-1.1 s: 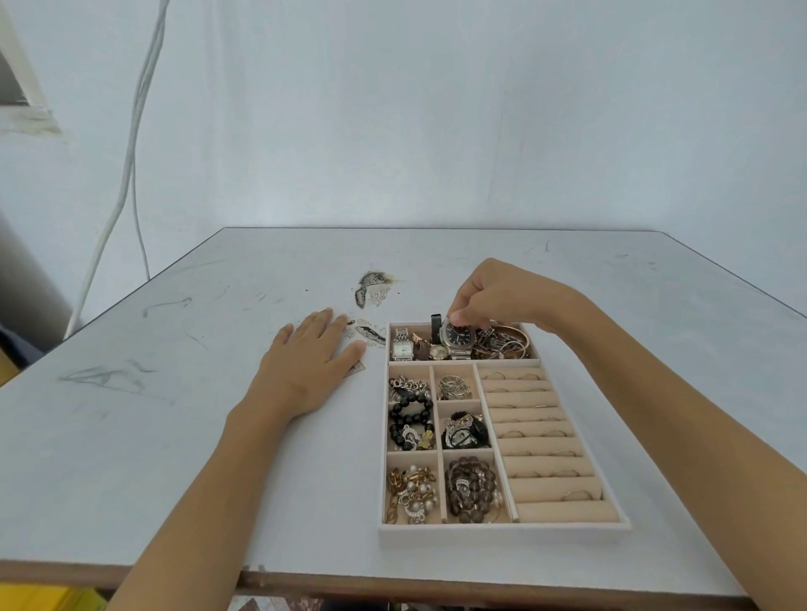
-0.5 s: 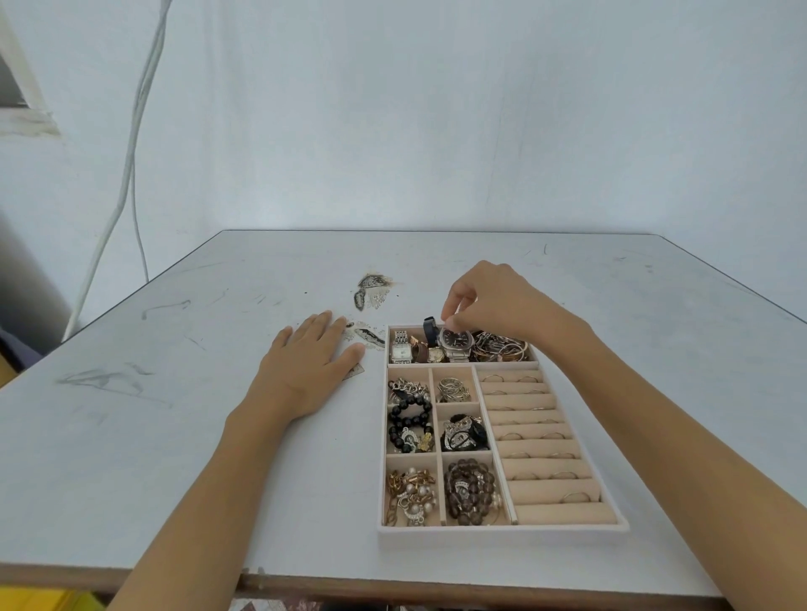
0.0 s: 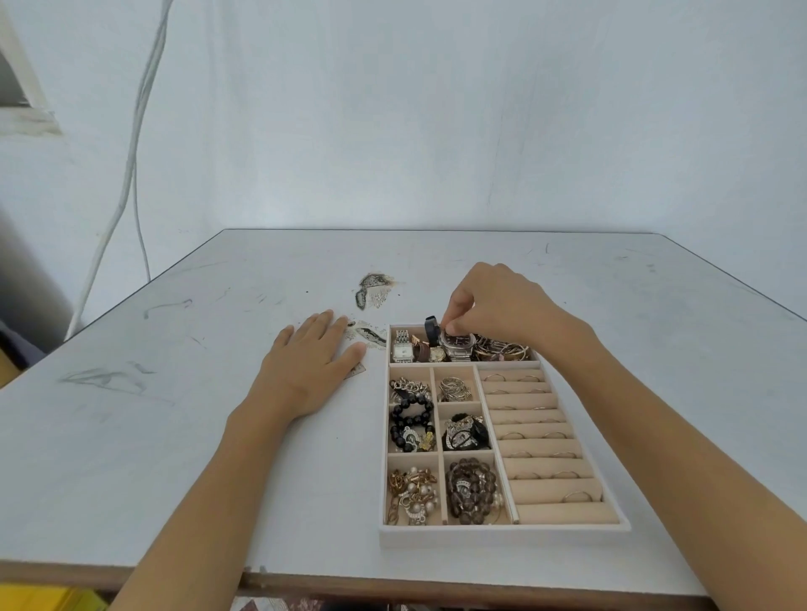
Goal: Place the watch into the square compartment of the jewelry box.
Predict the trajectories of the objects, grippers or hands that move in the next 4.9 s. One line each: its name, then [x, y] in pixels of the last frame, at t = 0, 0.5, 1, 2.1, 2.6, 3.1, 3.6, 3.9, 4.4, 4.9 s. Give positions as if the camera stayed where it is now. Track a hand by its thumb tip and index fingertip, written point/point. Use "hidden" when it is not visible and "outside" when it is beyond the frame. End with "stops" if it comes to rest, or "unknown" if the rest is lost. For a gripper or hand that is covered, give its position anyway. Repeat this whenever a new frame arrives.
black bead bracelet: [411, 417] [411, 417] [411, 417] [409, 423] [402, 436] [410, 430] stops
right hand: [448, 325]/[441, 324] [423, 328]/[421, 319] [412, 330]/[415, 315] [401, 413]/[394, 402] [405, 419]/[385, 432] [499, 334]/[495, 330] [494, 355]/[498, 353] [501, 357]/[497, 356] [509, 353]/[506, 340] [436, 338]/[419, 306]

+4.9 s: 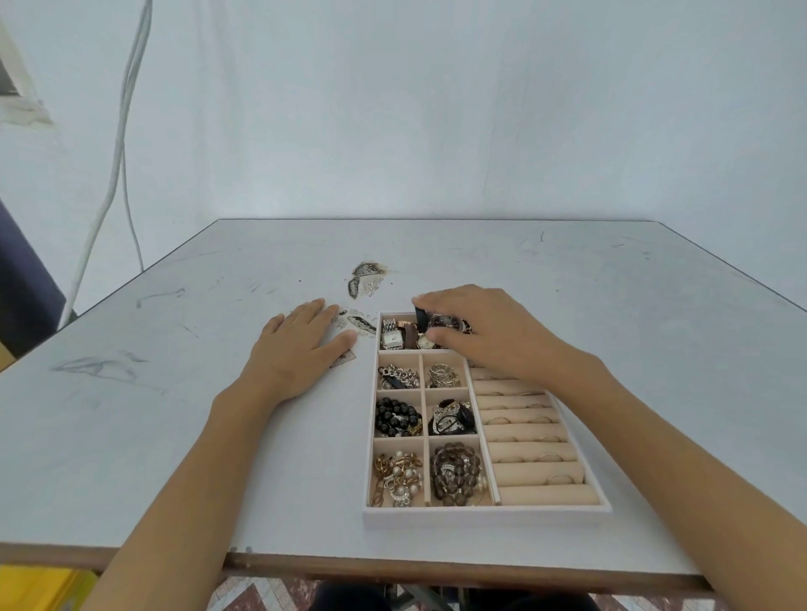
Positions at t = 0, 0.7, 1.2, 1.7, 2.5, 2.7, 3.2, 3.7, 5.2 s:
white jewelry box with compartments: [468, 407] [468, 407] [468, 407] [468, 407] [467, 406] [467, 405] [479, 353] [482, 240] [464, 279]
left hand: [349, 329]/[337, 300] [350, 329]/[337, 300] [350, 329]/[337, 300] [349, 329]/[336, 301] [410, 340]/[384, 304] [400, 342]/[388, 304] [420, 302]/[406, 255] [430, 197]/[422, 178] [433, 242]/[420, 230]
right hand: [425, 325]/[409, 294] [406, 320]/[396, 319] [406, 325]/[400, 332] [448, 311]/[442, 275] [536, 334]/[530, 300] [531, 334]/[524, 301] [542, 264]/[530, 265] [535, 161]/[523, 175] [506, 218]/[497, 231]

